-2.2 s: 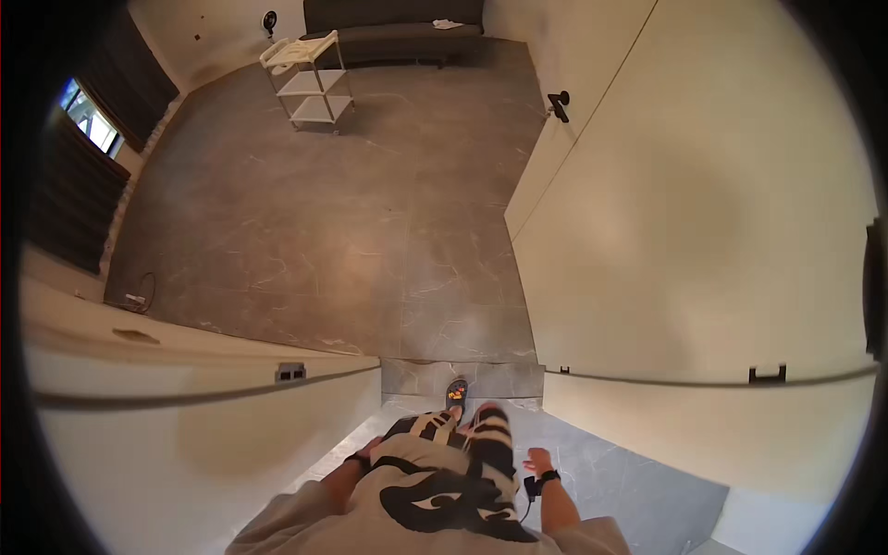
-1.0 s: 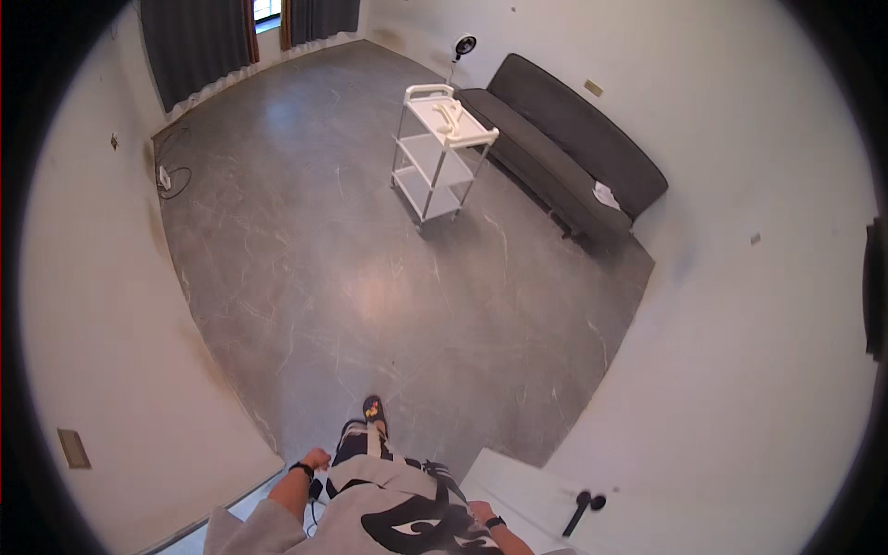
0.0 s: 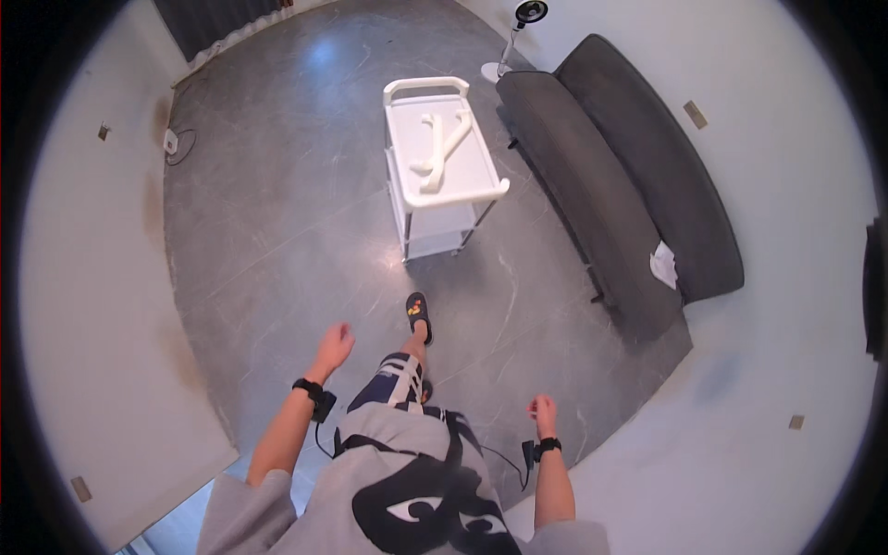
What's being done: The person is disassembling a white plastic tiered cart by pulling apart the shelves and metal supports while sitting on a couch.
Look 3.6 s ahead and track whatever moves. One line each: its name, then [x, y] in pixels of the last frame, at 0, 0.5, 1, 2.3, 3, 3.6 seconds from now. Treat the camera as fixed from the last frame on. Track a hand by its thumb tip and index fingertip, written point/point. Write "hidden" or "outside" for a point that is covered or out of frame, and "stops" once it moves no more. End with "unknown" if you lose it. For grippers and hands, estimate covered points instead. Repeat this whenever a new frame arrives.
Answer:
white plastic cart handle: [436, 151] [436, 152] [439, 144] [228, 456] [208, 531] [172, 525]
white plastic cart handle: [452, 143] [452, 143] [461, 121] [253, 372] [199, 523] [166, 535]
left hand: [350, 335]/[347, 328] [441, 186]/[426, 171] [463, 167]/[449, 172] [237, 460]/[243, 462] [207, 533]/[210, 528] [177, 530]/[175, 525]
right hand: [538, 395]/[532, 401] [552, 392]/[549, 401] [568, 259]/[566, 265] [239, 382]/[246, 367] [202, 527]/[203, 522] [166, 532]/[175, 533]

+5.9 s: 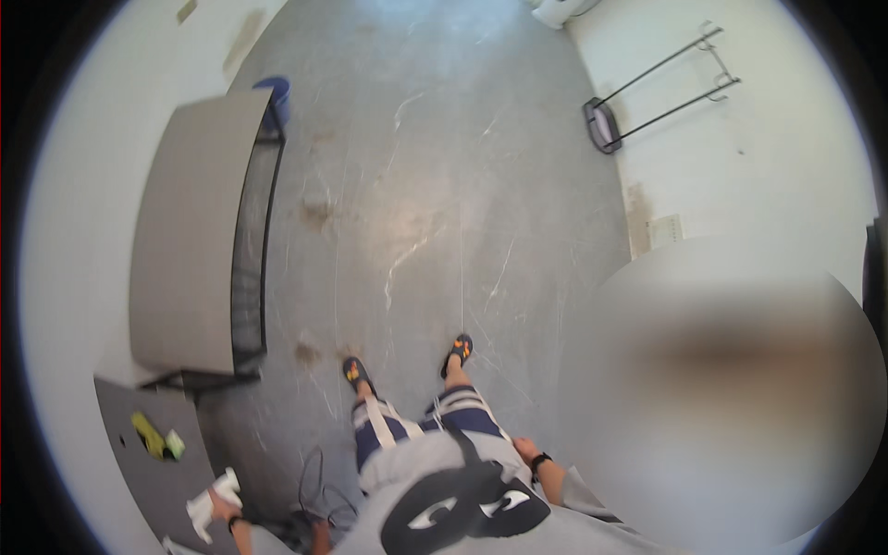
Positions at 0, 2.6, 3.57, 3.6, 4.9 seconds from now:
left hand: [206, 488]/[213, 495] [638, 354]/[632, 354] [698, 318]/[694, 317] [695, 320]/[692, 320] [713, 286]/[710, 287]
right hand: [505, 440]/[503, 444] [655, 421]/[654, 420] [684, 378]/[681, 379] [689, 373]/[687, 375] [726, 313]/[725, 314]

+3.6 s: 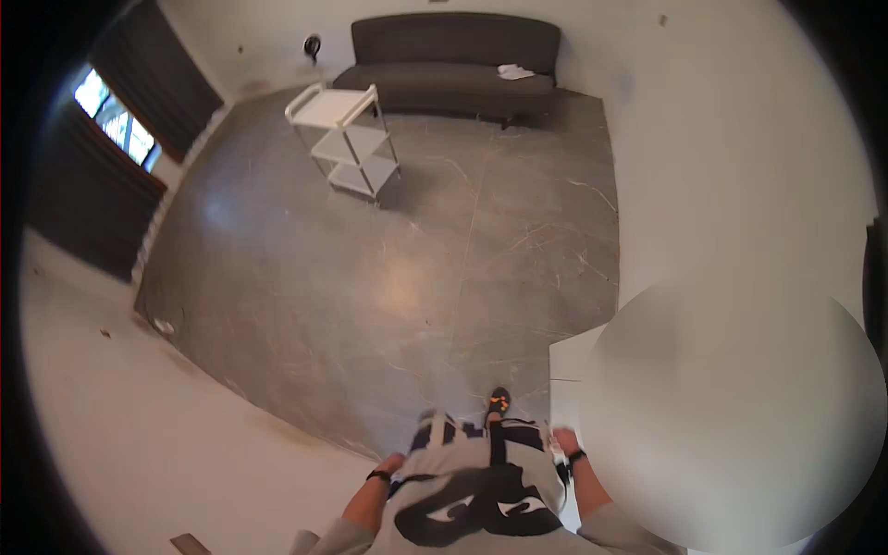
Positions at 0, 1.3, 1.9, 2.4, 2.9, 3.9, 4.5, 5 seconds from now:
left hand: [405, 456]/[407, 457] [404, 182]/[405, 193] [410, 124]/[411, 129] [474, 109]/[475, 117] [495, 116]/[499, 120] [361, 157]/[362, 167] [377, 127]/[381, 126] [362, 122]/[366, 123]
right hand: [552, 438]/[553, 440] [495, 113]/[497, 117] [406, 49]/[407, 51] [387, 112]/[393, 113] [392, 94]/[396, 93] [376, 93]/[376, 94] [369, 98]/[366, 100] [381, 112]/[374, 113]

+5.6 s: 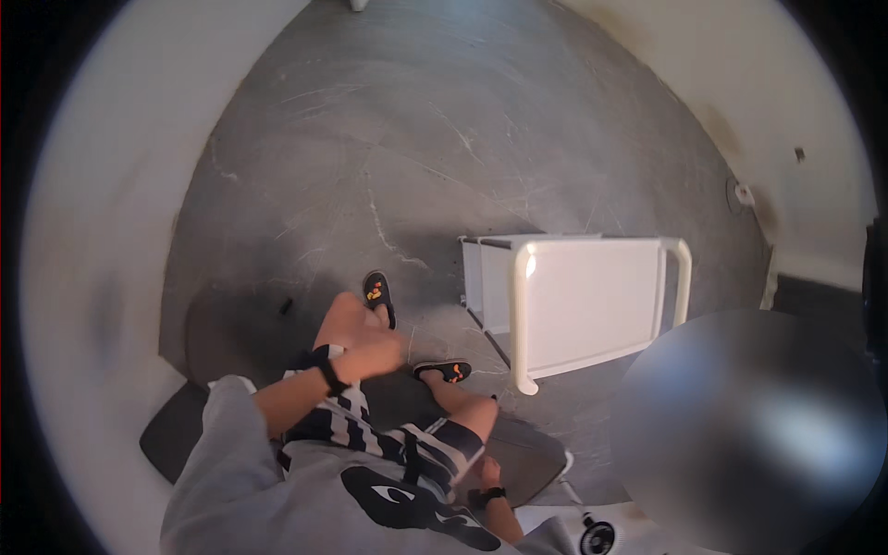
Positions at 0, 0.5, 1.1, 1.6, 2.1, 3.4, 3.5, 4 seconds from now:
left hand: [396, 357]/[398, 348] [245, 310]/[246, 314] outside unknown
right hand: [482, 456]/[477, 454] [378, 304]/[380, 306] [394, 125]/[389, 132] [268, 111]/[265, 118] [290, 22]/[286, 28] [229, 81]/[232, 87] [223, 99]/[228, 102] [184, 202]/[188, 198]

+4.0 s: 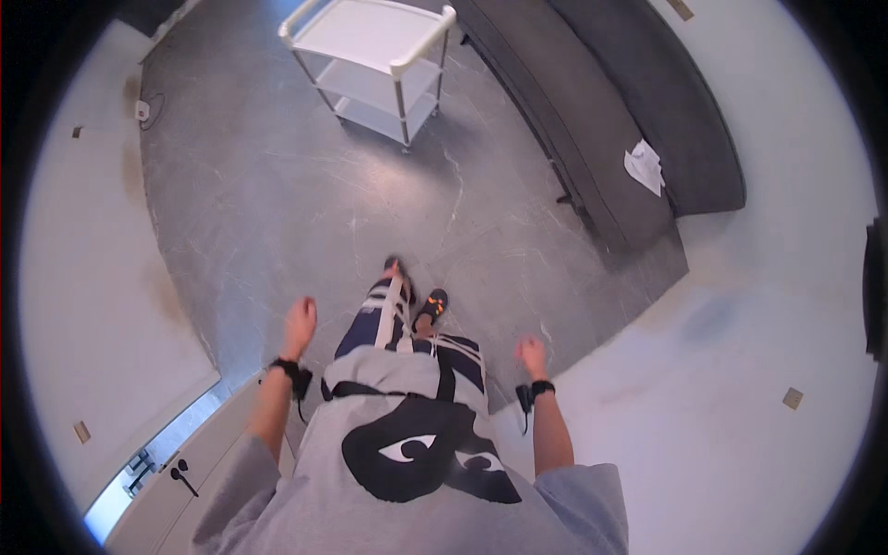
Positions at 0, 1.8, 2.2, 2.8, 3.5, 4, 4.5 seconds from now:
white three-tier cart: [375, 62] [375, 62] [375, 62] [375, 62] [387, 87] [431, 97] [450, 90]
left hand: [312, 303]/[310, 302] [698, 184]/[697, 191] [559, 189]/[560, 194] [445, 111]/[432, 112] [458, 58]/[453, 67] [497, 63]/[486, 74] [511, 55]/[501, 61]
right hand: [523, 338]/[518, 341] [668, 51]/[665, 53] [502, 37]/[505, 41] [482, 30]/[481, 35] [461, 80]/[444, 75] [493, 87]/[482, 94] [502, 79]/[498, 83]

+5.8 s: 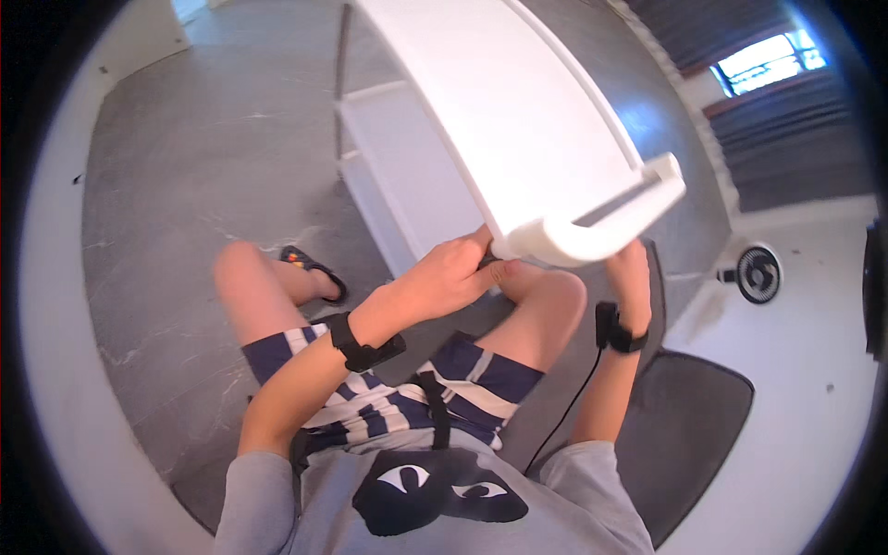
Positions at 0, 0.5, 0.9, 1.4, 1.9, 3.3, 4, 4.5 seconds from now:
white three-tier cart: [486, 139] [469, 172] [473, 191] [465, 177] [476, 166] [459, 216] [473, 169] [392, 121]
left hand: [515, 269]/[502, 250] [538, 324]/[547, 288] [526, 336]/[528, 318] [514, 337]/[534, 311] [518, 327]/[533, 293] [557, 315]/[562, 303] [498, 279]/[522, 276] [260, 174]/[281, 191]
right hand: [608, 234]/[611, 234] [529, 327]/[562, 294] [538, 352]/[570, 333] [578, 360]/[582, 324] [664, 212]/[665, 189] [581, 368]/[622, 363] [695, 228]/[681, 185] [529, 166]/[522, 155]

